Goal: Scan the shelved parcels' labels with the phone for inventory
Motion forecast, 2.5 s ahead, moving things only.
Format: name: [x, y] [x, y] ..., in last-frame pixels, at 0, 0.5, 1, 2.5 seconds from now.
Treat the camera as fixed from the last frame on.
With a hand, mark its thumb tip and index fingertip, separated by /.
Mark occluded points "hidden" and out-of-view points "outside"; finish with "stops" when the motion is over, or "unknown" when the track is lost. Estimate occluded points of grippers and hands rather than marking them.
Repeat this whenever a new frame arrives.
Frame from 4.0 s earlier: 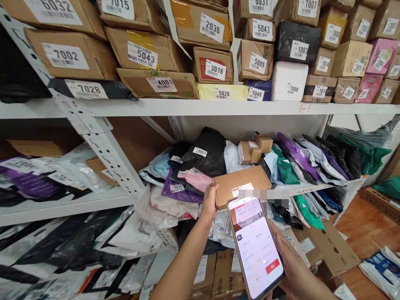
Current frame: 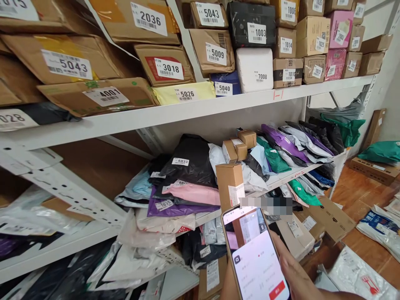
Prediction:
smartphone: [255, 257] [254, 254] [272, 241] outside
flat brown cardboard box: hidden hidden [234, 191] [390, 233]
right hand: [279, 257]/[251, 231] [278, 258]/[250, 233] [283, 284]/[265, 217] outside

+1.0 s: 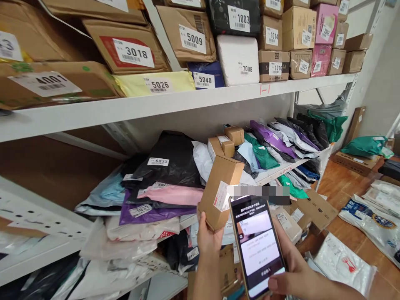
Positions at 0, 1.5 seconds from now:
smartphone: [257, 244] outside
flat brown cardboard box: [221, 192] [367, 223]
left hand: [204, 209]/[206, 199] [360, 247]/[346, 224]
right hand: [266, 290]/[251, 219] outside

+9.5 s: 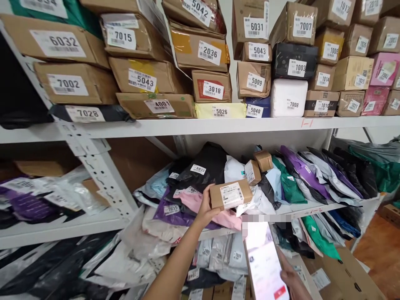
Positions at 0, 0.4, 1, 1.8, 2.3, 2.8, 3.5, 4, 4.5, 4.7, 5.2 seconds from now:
smartphone: [264, 262] [237, 241] [236, 237] [279, 239] outside hidden hidden hidden hidden hidden hidden
small cardboard box with white label: [231, 195] [231, 195] [233, 194] [241, 199] [364, 250] hidden hidden hidden hidden hidden hidden
right hand: [276, 269]/[266, 239] [246, 234]/[238, 218] [245, 231]/[235, 215] [283, 270]/[278, 219] outside unknown

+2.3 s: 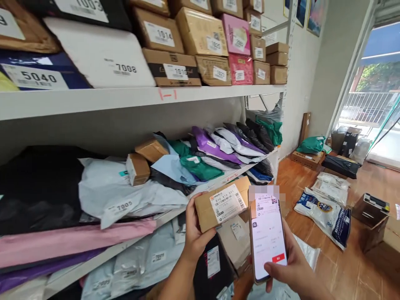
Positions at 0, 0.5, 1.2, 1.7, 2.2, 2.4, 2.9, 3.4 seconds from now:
smartphone: [268, 236] outside outside outside outside outside outside outside
small cardboard box with white label: [224, 203] [357, 215] [373, 225] [380, 225] [373, 231] [369, 246] [378, 234] [391, 176]
left hand: [216, 225]/[200, 195] [355, 238]/[328, 200] [374, 245]/[349, 209] [386, 246]/[353, 208] [382, 257]/[348, 219] [379, 275]/[341, 231] [388, 254]/[347, 216] [396, 186]/[370, 169]
right hand: [261, 272]/[267, 213] outside outside outside outside outside outside outside

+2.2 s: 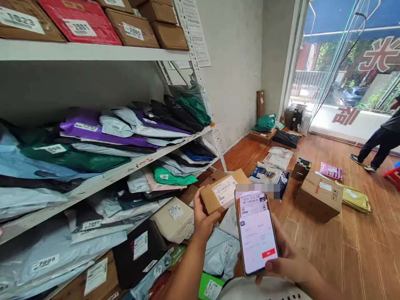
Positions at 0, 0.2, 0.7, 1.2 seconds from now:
smartphone: [257, 232] [258, 226] [275, 190] [299, 142]
small cardboard box with white label: [224, 192] [217, 205] [233, 193] [271, 144]
left hand: [219, 211]/[205, 187] [208, 225]/[196, 199] [226, 207]/[213, 184] [269, 152]/[257, 141]
right hand: [263, 275]/[253, 210] [258, 265]/[257, 208] [275, 204]/[275, 181] [300, 147]/[298, 141]

